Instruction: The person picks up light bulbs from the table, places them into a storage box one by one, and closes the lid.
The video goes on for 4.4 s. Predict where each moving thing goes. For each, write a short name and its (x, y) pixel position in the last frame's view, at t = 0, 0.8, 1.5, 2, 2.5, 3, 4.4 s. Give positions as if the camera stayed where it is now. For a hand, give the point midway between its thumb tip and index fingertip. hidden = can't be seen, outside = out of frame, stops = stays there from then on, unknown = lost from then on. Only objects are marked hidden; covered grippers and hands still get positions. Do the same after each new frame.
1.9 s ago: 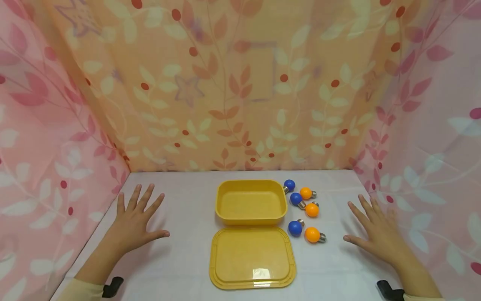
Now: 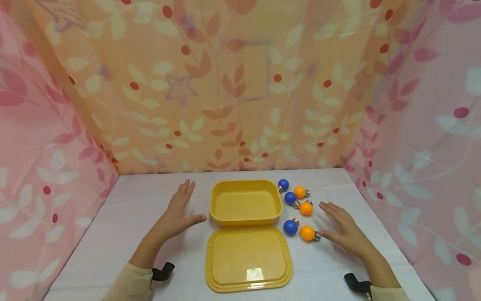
orange light bulb: (308, 233) (308, 233) (308, 233) (308, 233) (308, 234) (309, 230) (267, 184)
left hand: (199, 201) (210, 205) unknown
right hand: (318, 221) (315, 227) (311, 231) (308, 234) (308, 235) (309, 231) (266, 185)

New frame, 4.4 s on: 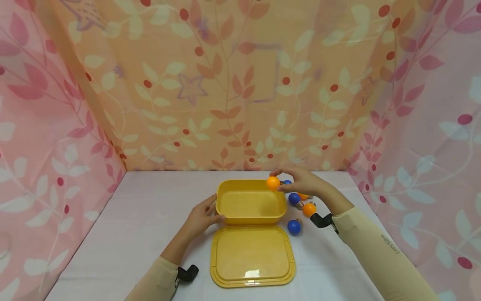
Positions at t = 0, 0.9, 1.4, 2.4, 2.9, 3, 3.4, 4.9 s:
orange light bulb: (274, 183) (245, 189) (236, 199) (228, 213) stops
right hand: (273, 184) (243, 190) (235, 199) (227, 207) (241, 192) (248, 191) (271, 192) (312, 206)

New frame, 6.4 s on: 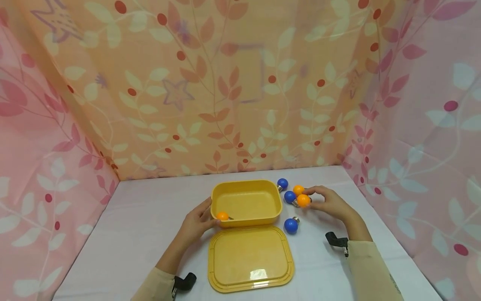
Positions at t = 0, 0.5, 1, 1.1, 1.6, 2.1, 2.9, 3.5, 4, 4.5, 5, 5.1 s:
orange light bulb: (304, 201) (299, 198) (287, 192) (284, 189) (261, 181) (241, 184) (230, 190) (225, 197) (220, 202) (222, 206) stops
right hand: (304, 200) (298, 198) (287, 191) (284, 189) (260, 181) (240, 184) (229, 191) (223, 196) (222, 196) (231, 193) (244, 193) (247, 192)

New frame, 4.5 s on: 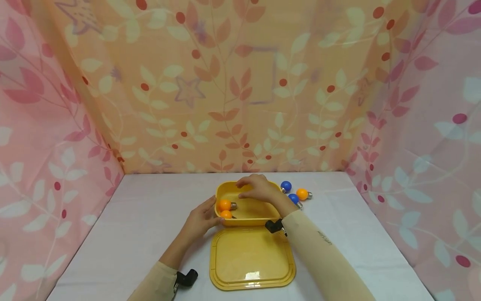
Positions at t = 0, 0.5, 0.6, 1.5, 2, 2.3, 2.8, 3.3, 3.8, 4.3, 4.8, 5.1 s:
right hand: (237, 192) (249, 193) (253, 193) (287, 197) (301, 204) (302, 211) (301, 219) (298, 223) stops

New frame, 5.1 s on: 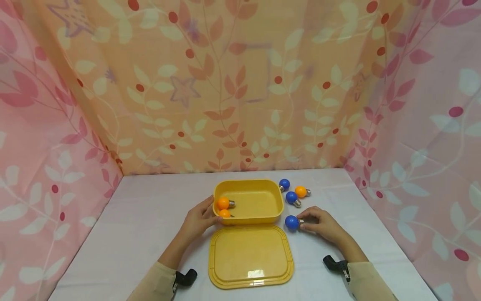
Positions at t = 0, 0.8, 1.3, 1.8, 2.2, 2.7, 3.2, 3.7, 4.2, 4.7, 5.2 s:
blue light bulb: (292, 222) (287, 201) (269, 187) (253, 181) (241, 182) (232, 186) (227, 189) (223, 194) (229, 193) stops
right hand: (298, 223) (293, 203) (276, 188) (258, 180) (246, 182) (237, 185) (231, 188) (228, 192) (231, 186) (236, 184) (252, 189)

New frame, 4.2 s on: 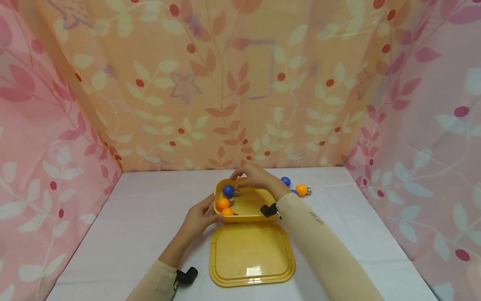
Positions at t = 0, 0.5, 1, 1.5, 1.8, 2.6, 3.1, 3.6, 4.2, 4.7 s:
blue light bulb: (294, 192) (294, 192) (294, 192) (294, 192) (294, 192) (294, 192) (295, 195) (295, 195) (291, 187) (279, 180)
right hand: (232, 184) (238, 183) (253, 188) (274, 190) (285, 188) (293, 194) (292, 195) (291, 196) (288, 187) (276, 179)

